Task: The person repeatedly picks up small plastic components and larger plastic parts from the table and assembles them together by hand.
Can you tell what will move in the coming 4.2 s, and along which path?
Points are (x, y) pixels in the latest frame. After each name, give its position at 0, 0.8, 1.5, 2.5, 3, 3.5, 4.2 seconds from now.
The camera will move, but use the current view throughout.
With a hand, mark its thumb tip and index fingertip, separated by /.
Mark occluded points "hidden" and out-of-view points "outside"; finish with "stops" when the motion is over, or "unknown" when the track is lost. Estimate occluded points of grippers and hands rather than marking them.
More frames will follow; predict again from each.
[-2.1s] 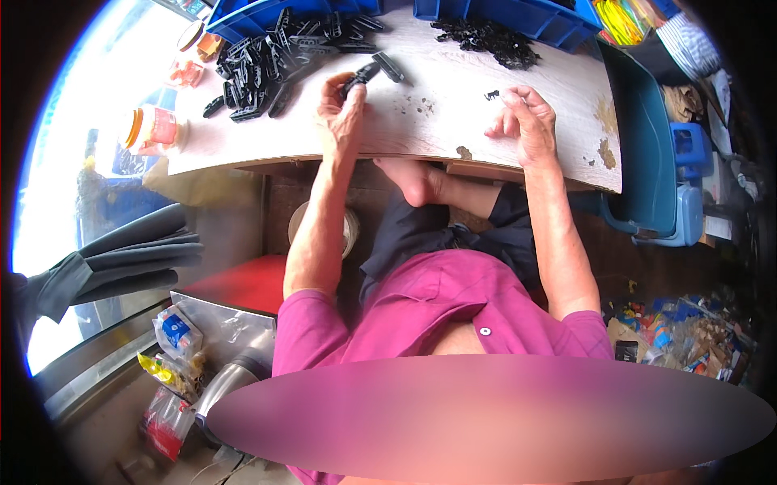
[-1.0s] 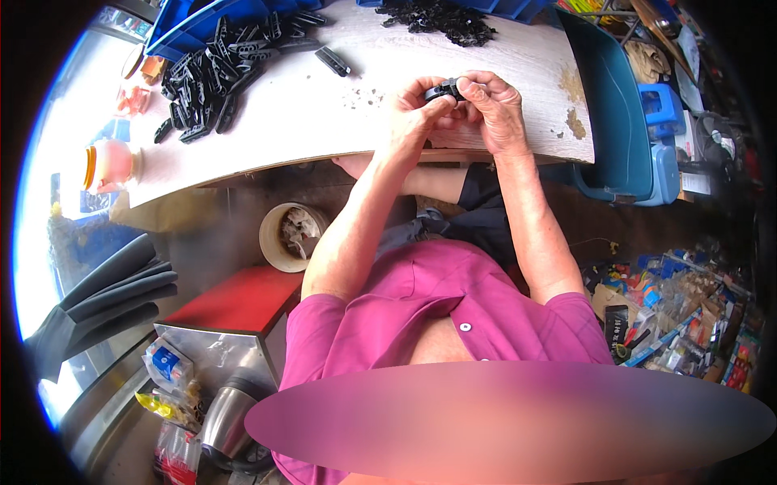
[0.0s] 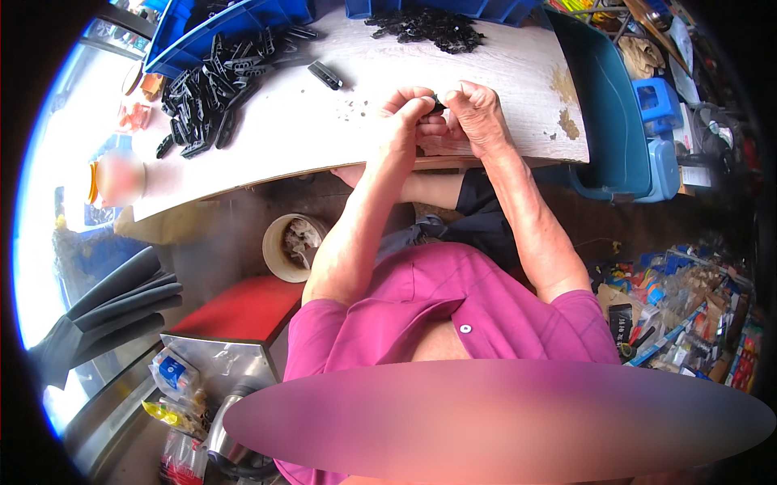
black plastic clip body: (436, 105) (566, 72) hidden hidden hidden hidden hidden
black plastic clip body: (325, 75) (325, 75) (325, 75) (325, 75) (331, 76) (317, 91) (391, 90)
left hand: (426, 100)/(427, 93) (404, 50)/(398, 41) (458, 86)/(450, 71) (397, 74)/(379, 65) (332, 89)/(329, 72) (317, 99)/(306, 89) (395, 97)/(383, 85)
right hand: (443, 90)/(443, 103) (571, 78)/(558, 86) (455, 74)/(452, 73) (468, 83)/(468, 83) (470, 81)/(469, 82) (472, 82)/(469, 78) (471, 81)/(466, 74)

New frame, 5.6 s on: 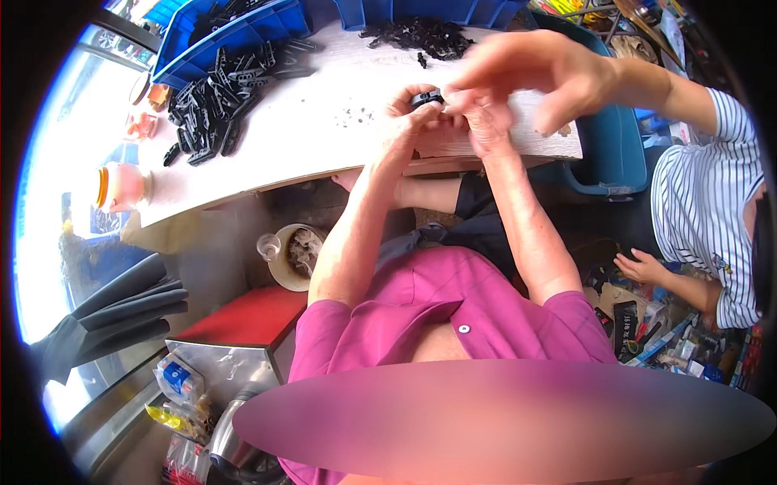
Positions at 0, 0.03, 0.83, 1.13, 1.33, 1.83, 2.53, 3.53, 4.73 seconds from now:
black plastic clip body: (427, 98) (434, 98) (442, 99) (434, 107) (440, 101) (550, 79) hidden hidden hidden
black plastic clip body: (295, 73) (295, 73) (295, 73) (295, 73) (295, 73) (295, 73) (295, 73) (299, 74) (368, 98)
left hand: (440, 104)/(438, 90) (445, 104)/(443, 90) (436, 92)/(439, 91) (422, 98)/(424, 94) (429, 94)/(435, 90) (410, 65)/(413, 60) (453, 89)/(453, 88) (301, 79)/(290, 70) (371, 107)/(364, 95)
right hand: (453, 117)/(417, 87) (456, 94)/(454, 88) (452, 89)/(452, 88) (435, 90)/(440, 104) (448, 90)/(452, 102) (564, 79)/(549, 85) (462, 82)/(461, 85) (469, 89)/(468, 89) (479, 82)/(473, 80)

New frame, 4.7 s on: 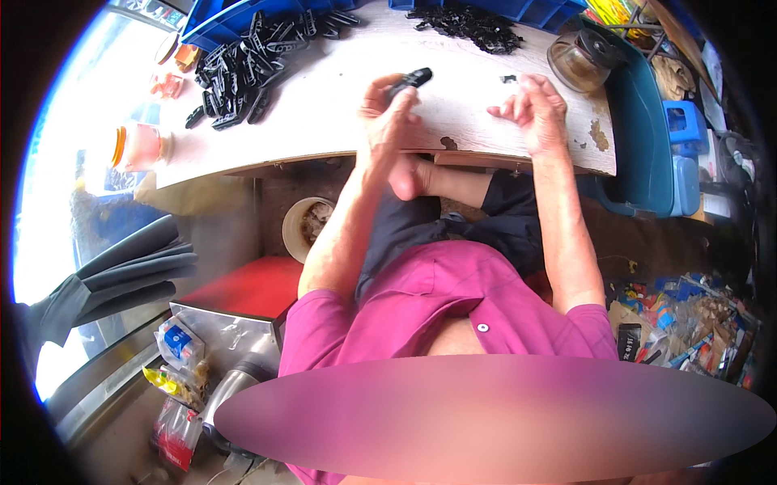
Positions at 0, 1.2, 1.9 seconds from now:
black plastic clip body: (410, 81) (478, 99) (635, 113)
left hand: (412, 90)/(405, 78) (465, 90)/(467, 88) (472, 96)/(475, 93)
right hand: (524, 82)/(519, 78) (482, 87)/(478, 100) (646, 128)/(627, 123)

